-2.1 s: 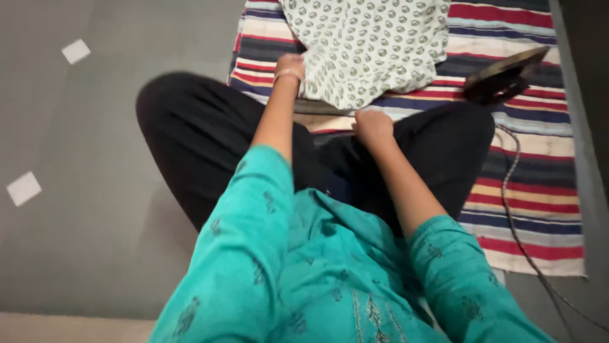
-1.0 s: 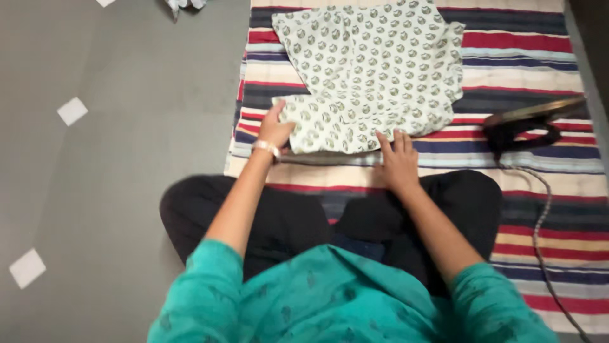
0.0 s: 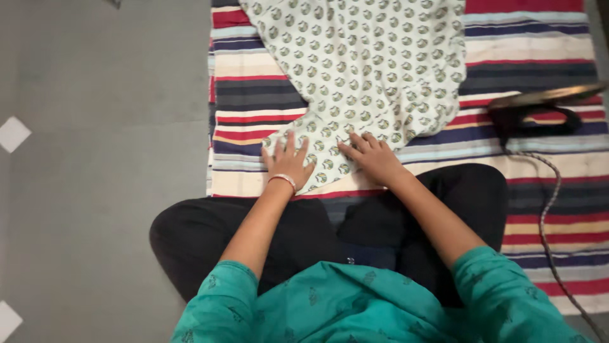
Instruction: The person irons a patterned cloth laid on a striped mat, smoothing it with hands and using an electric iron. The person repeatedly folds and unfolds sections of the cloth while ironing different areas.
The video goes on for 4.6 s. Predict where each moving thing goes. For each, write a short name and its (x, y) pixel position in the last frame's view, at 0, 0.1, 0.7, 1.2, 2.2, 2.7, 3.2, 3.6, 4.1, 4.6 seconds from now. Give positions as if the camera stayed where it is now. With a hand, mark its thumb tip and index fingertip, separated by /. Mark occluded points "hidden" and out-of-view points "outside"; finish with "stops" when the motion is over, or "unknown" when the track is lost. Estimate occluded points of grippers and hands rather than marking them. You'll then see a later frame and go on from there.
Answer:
black electric iron: (540, 111) (540, 111) (540, 111) (520, 86) (307, 154) (285, 112) (277, 129) (279, 148) (297, 159) (276, 133)
left hand: (312, 165)/(304, 137) (320, 171)/(305, 140) (367, 168)/(356, 142) (368, 174)/(359, 146) (252, 130)/(248, 128) (236, 111)/(234, 110) (236, 113)/(234, 114) (243, 118)/(239, 117) (254, 134)/(247, 128) (236, 128)/(235, 125)
right hand: (362, 160)/(343, 142) (368, 157)/(354, 135) (511, 115)/(529, 118) (524, 101)/(537, 106) (309, 163)/(307, 149) (268, 119)/(283, 109) (255, 134)/(273, 126) (259, 151)/(276, 142) (283, 184)/(296, 167) (258, 152)/(274, 139)

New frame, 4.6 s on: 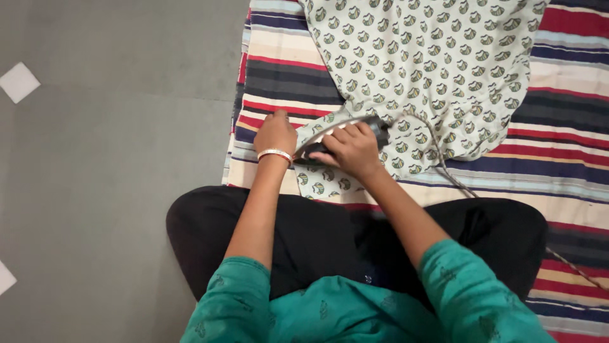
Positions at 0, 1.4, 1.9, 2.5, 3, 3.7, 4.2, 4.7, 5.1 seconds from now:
black electric iron: (343, 141) (381, 129) (354, 135) (344, 141) (358, 168) (386, 118) (404, 108) (399, 165) (398, 124)
left hand: (286, 121)/(285, 117) (286, 132)/(281, 122) (284, 126)/(279, 115) (286, 128)/(281, 114) (296, 135)/(284, 121) (289, 135)/(279, 124) (301, 131)/(288, 126) (302, 137)/(289, 132) (294, 136)/(289, 134)
right hand: (313, 154)/(332, 144) (359, 125)/(378, 121) (332, 136)/(350, 127) (317, 145)/(336, 138) (341, 191)/(353, 173) (362, 123)/(381, 115) (382, 99)/(403, 101) (377, 165)/(397, 163) (382, 106)/(401, 113)

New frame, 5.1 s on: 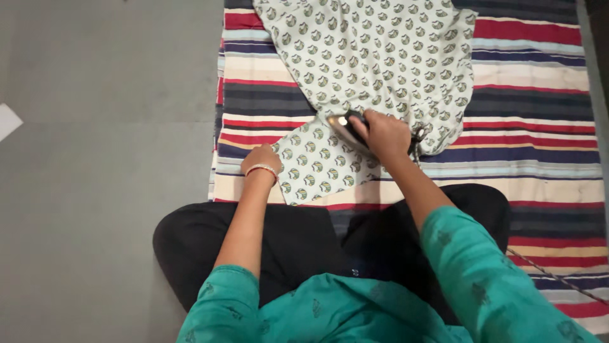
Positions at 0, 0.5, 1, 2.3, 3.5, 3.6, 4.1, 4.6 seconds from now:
black electric iron: (369, 135) (355, 140) (323, 141) (317, 143) (346, 160) (348, 146) (365, 102) (369, 136)
left hand: (273, 155)/(268, 153) (267, 143)/(256, 132) (263, 132)/(254, 121) (271, 130)/(264, 127) (274, 152)/(266, 150) (274, 152)/(265, 150) (272, 143)/(263, 144) (277, 147)/(268, 143)
right hand: (352, 119)/(370, 125) (338, 126)/(358, 133) (301, 134)/(320, 134) (292, 141)/(313, 138) (323, 164)/(341, 157) (325, 147)/(345, 143) (343, 95)/(364, 94) (347, 131)/(367, 133)

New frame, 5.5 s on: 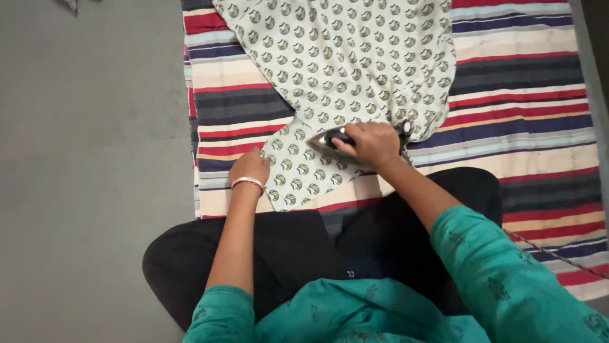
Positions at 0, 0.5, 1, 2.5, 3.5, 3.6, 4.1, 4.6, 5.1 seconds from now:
black electric iron: (356, 144) (350, 114) (332, 144) (339, 130) (358, 148) (358, 160) (363, 157) (341, 139) (306, 160)
left hand: (268, 158)/(259, 158) (259, 151)/(253, 150) (257, 149)/(251, 147) (265, 153)/(248, 148) (264, 154)/(255, 152) (264, 155)/(255, 153) (259, 157)/(254, 156) (255, 152)/(253, 148) (244, 145)/(244, 138)
right hand: (335, 140)/(354, 138) (328, 101)/(348, 105) (309, 136)/(329, 138) (317, 132)/(338, 126) (337, 144)/(357, 143) (340, 156)/(358, 154) (341, 146)/(360, 149) (324, 122)/(343, 129) (281, 152)/(303, 154)

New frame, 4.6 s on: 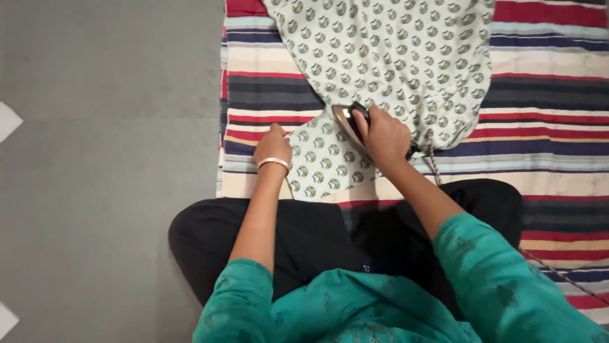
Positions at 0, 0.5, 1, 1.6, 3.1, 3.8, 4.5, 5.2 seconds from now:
black electric iron: (371, 132) (336, 149) (328, 173) (350, 178) (383, 136) (365, 162) (322, 133) (330, 173)
left hand: (283, 138)/(280, 134) (273, 130)/(274, 123) (273, 133)/(274, 127) (282, 133)/(280, 129) (312, 169)/(296, 118) (277, 139)/(272, 115) (272, 126)/(263, 102) (281, 134)/(274, 119)
right hand: (356, 114)/(374, 123) (312, 139)/(334, 143) (299, 169)/(319, 166) (332, 191)/(345, 177) (363, 129)/(382, 128) (344, 164)/(363, 160) (295, 134)/(316, 131) (306, 184)/(324, 174)

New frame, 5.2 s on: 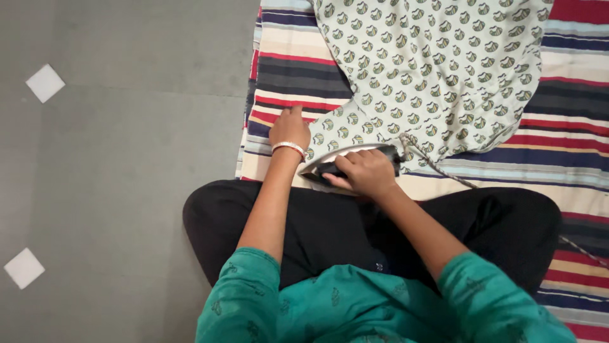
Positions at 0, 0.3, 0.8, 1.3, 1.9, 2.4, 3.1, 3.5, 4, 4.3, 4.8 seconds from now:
white garment with green print: (423, 62) (423, 62) (423, 62) (423, 62) (430, 69) (441, 90) (414, 97) (468, 83) stops
black electric iron: (352, 167) (375, 164) (415, 101) (417, 104) (428, 190) (447, 211) outside outside outside outside outside
left hand: (306, 124)/(300, 109) (315, 134)/(299, 122) (313, 133)/(301, 131) (311, 129)/(302, 126) (330, 152)/(316, 151) (320, 151)/(317, 149) (389, 170)/(385, 142) (520, 174)/(506, 154) (526, 190)/(515, 188) (557, 172)/(548, 164) outside
right hand: (327, 175)/(346, 167) (352, 177)/(372, 168) (393, 96)/(415, 100) (396, 98)/(417, 103) (394, 176)/(414, 177) (443, 178)/(443, 180) outside outside outside outside outside

